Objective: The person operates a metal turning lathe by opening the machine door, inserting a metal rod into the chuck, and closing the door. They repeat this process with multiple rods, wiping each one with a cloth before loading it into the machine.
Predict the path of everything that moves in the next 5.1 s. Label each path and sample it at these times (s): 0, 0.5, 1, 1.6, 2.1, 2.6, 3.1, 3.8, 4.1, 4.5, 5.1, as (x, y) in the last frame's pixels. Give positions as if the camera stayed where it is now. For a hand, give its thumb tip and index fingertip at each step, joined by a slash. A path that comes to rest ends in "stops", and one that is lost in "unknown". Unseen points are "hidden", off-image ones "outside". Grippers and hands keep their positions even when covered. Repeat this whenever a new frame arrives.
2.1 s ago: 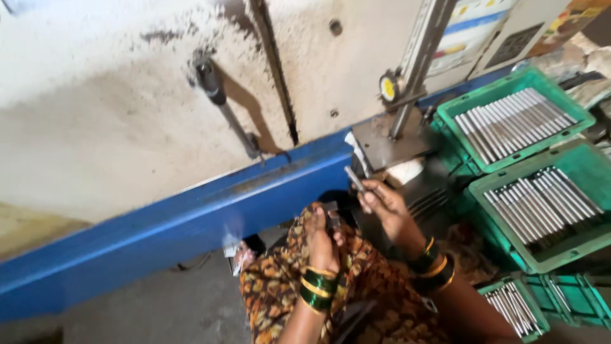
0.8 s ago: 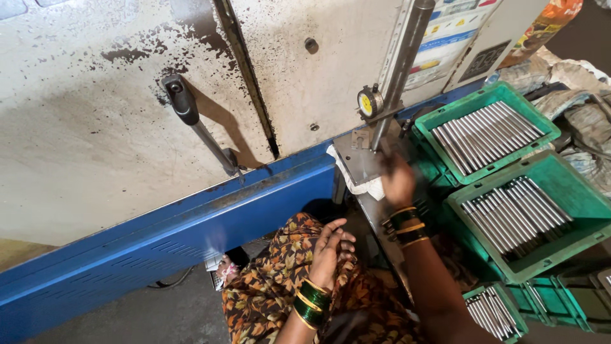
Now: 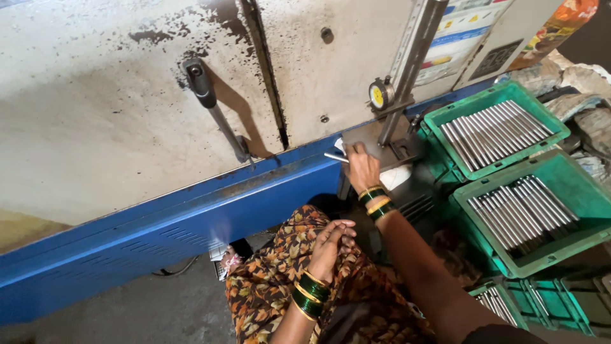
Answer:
machined steel rod: (342, 159) (342, 194) (321, 220) (314, 230) (312, 228) (322, 223) (335, 196) (367, 161) (340, 186) (326, 223) (332, 230)
notched steel snap gauge: (355, 148) (309, 223) (299, 231) (301, 233) (304, 230) (309, 223) (321, 215) (355, 148) stops
left hand: (342, 226)/(351, 226) (314, 213)/(320, 212) (303, 220)/(311, 218) (303, 226)/(310, 225) (300, 226)/(309, 223) (297, 222)/(308, 220) (312, 214)/(320, 208) (325, 220)/(332, 214) (315, 217)/(321, 201) (316, 228)/(324, 216) (328, 238)/(329, 224)
right hand: (344, 161)/(346, 150) (328, 206)/(329, 203) (327, 226)/(323, 214) (326, 231)/(321, 225) (322, 232)/(317, 220) (322, 237)/(319, 224) (326, 205)/(331, 214) (357, 163)/(355, 160) (337, 193)/(331, 189) (324, 226)/(314, 211) (333, 235)/(319, 215)

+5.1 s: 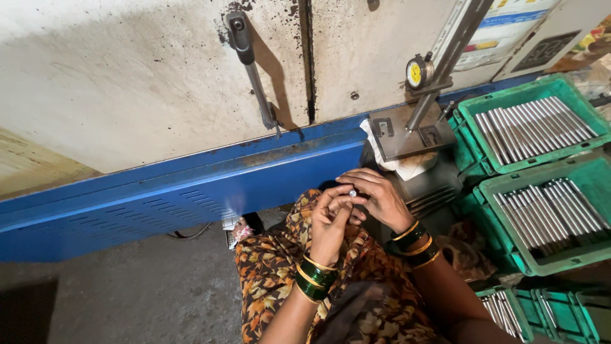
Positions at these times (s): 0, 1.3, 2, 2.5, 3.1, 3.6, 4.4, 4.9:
machined steel rod: (353, 194) (371, 169) (362, 184) (367, 182) (511, 136) (528, 144) (389, 205) (385, 205)
left hand: (349, 201)/(350, 188) (338, 200)/(342, 189) (350, 199)/(356, 177) (348, 198)/(358, 181) (381, 210)/(393, 204) (392, 214)/(402, 209) (385, 207)/(389, 196) (375, 218)/(384, 192)
right hand: (353, 200)/(342, 178) (375, 183)/(379, 166) (366, 187)/(358, 170) (369, 187)/(362, 170) (508, 135)/(516, 129) (514, 147)/(520, 148) (383, 199)/(385, 193) (384, 202)/(385, 191)

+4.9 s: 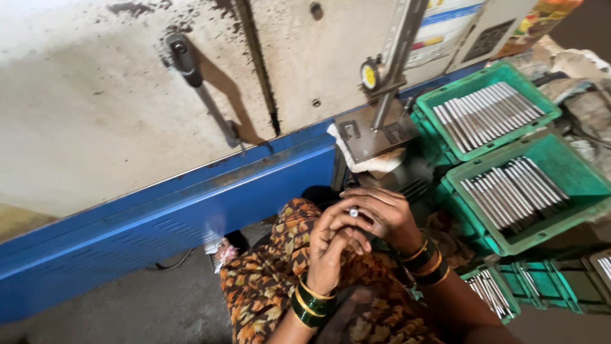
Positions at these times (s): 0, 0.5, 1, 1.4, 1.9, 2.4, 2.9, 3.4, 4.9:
machined steel rod: (354, 212) (469, 92) (473, 98) (473, 113) hidden hidden hidden hidden hidden
pink patterned wiping cloth: (443, 237) (443, 237) (443, 237) (443, 237) (434, 241) (377, 219) (314, 217) (320, 212) (412, 237)
left hand: (346, 228)/(352, 200) (370, 224)/(372, 200) (385, 222)/(391, 209) (384, 217)/(391, 202) (372, 225)/(380, 212) (366, 213)/(369, 201) (307, 214)/(299, 194) (302, 198)/(318, 199) (348, 211)/(364, 215)
right hand: (353, 209)/(353, 198) (460, 102)/(469, 94) (472, 104)/(474, 99) (474, 109)/(474, 102) (426, 265)/(407, 228) (387, 211)/(381, 186) (311, 243)/(306, 225) (315, 234)/(318, 217) (397, 180)/(390, 178)

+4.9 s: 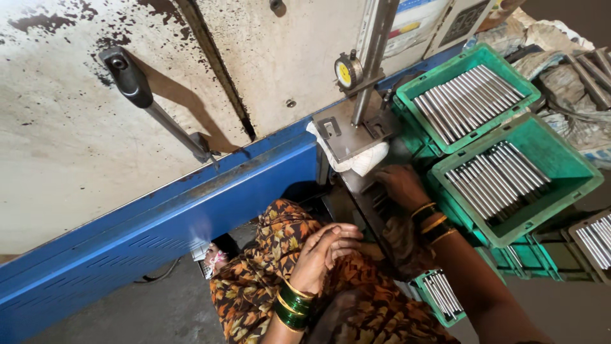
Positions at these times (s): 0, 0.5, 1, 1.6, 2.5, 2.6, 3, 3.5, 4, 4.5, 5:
machined steel rod: hidden hidden (344, 145) outside outside outside outside outside outside outside outside
left hand: (335, 228)/(353, 230) (304, 220)/(316, 212) (220, 177)/(198, 161) (186, 108)/(191, 117) (189, 99)/(191, 100) (190, 99)/(192, 101) (189, 102)/(190, 101) (188, 103)/(188, 103) (190, 104)/(191, 105) stops
right hand: (384, 181)/(376, 179) (368, 184)/(366, 173) (337, 144)/(341, 139) (176, 4)/outside outside outside outside outside outside outside outside

